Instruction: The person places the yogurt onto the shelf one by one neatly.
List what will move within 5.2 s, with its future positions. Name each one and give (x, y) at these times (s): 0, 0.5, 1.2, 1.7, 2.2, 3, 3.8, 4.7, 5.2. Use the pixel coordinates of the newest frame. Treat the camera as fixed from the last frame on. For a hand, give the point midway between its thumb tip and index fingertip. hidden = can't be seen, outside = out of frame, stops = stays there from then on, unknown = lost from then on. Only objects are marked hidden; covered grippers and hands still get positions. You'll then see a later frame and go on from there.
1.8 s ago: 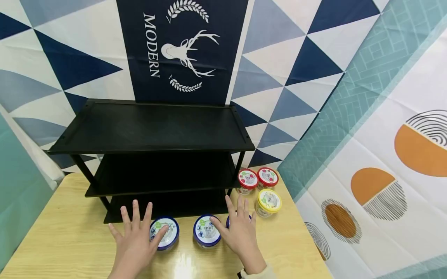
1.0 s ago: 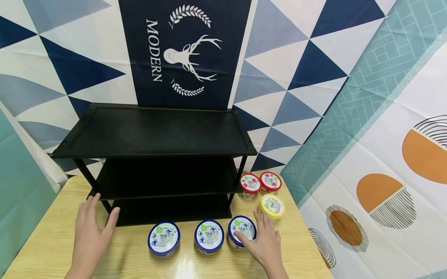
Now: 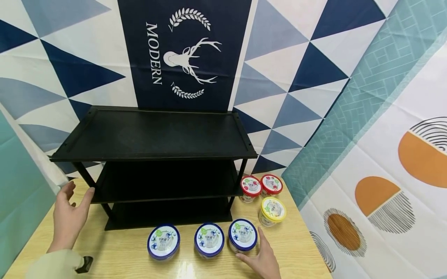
blue-lidded yogurt cup: (242, 236) (242, 236) (243, 236) (243, 236) (243, 236) (244, 235) (248, 223) (242, 214) (234, 206)
left hand: (86, 185) (87, 175) (90, 170) (96, 168) (99, 169) stops
right hand: (256, 241) (256, 242) (252, 240) (251, 240) (250, 239) (251, 237) (255, 224) (249, 215) (241, 207)

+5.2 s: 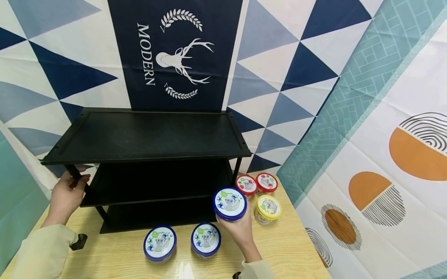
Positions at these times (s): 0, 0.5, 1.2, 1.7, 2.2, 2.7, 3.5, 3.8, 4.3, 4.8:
blue-lidded yogurt cup: (230, 205) (225, 202) (222, 199) (219, 196) (215, 193) (207, 189) (195, 183) (191, 182) (183, 179) (176, 178)
right hand: (237, 206) (231, 203) (228, 200) (226, 197) (221, 194) (213, 189) (203, 183) (197, 182) (191, 179) (183, 178)

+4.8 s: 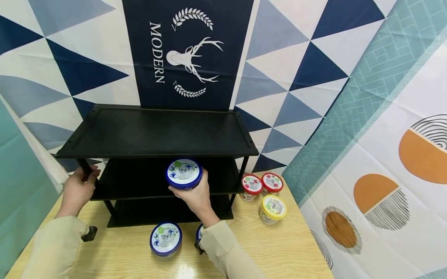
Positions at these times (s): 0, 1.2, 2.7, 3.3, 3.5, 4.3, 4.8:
blue-lidded yogurt cup: (184, 175) (175, 172) (160, 170) (155, 168) (153, 168) (146, 169) (145, 170)
right hand: (191, 175) (182, 172) (168, 169) (162, 165) (161, 165) (154, 167) (153, 167)

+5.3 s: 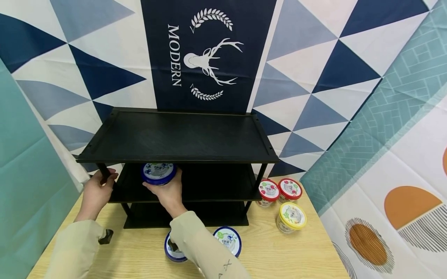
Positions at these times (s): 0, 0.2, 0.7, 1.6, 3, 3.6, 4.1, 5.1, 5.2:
right hand: (167, 171) (165, 171) (165, 172) (166, 174) (201, 184) (215, 188) (227, 194) (238, 216) (239, 219)

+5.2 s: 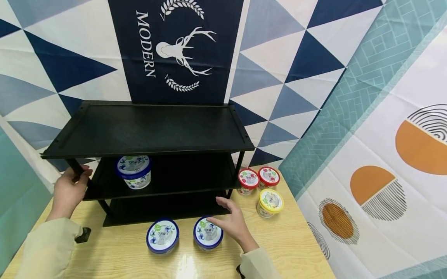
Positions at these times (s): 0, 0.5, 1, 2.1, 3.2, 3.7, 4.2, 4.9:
right hand: (219, 208) (225, 221) (227, 229) (224, 239) (216, 238) (215, 237) stops

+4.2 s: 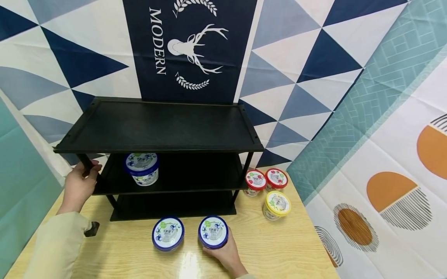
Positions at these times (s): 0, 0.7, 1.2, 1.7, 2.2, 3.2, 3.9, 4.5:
blue-lidded yogurt cup: (213, 233) (213, 232) (214, 231) (217, 227) (219, 225) (222, 220) (219, 218) (218, 215)
right hand: (219, 235) (219, 235) (220, 233) (223, 228) (226, 227) (227, 222) (225, 219) (224, 217)

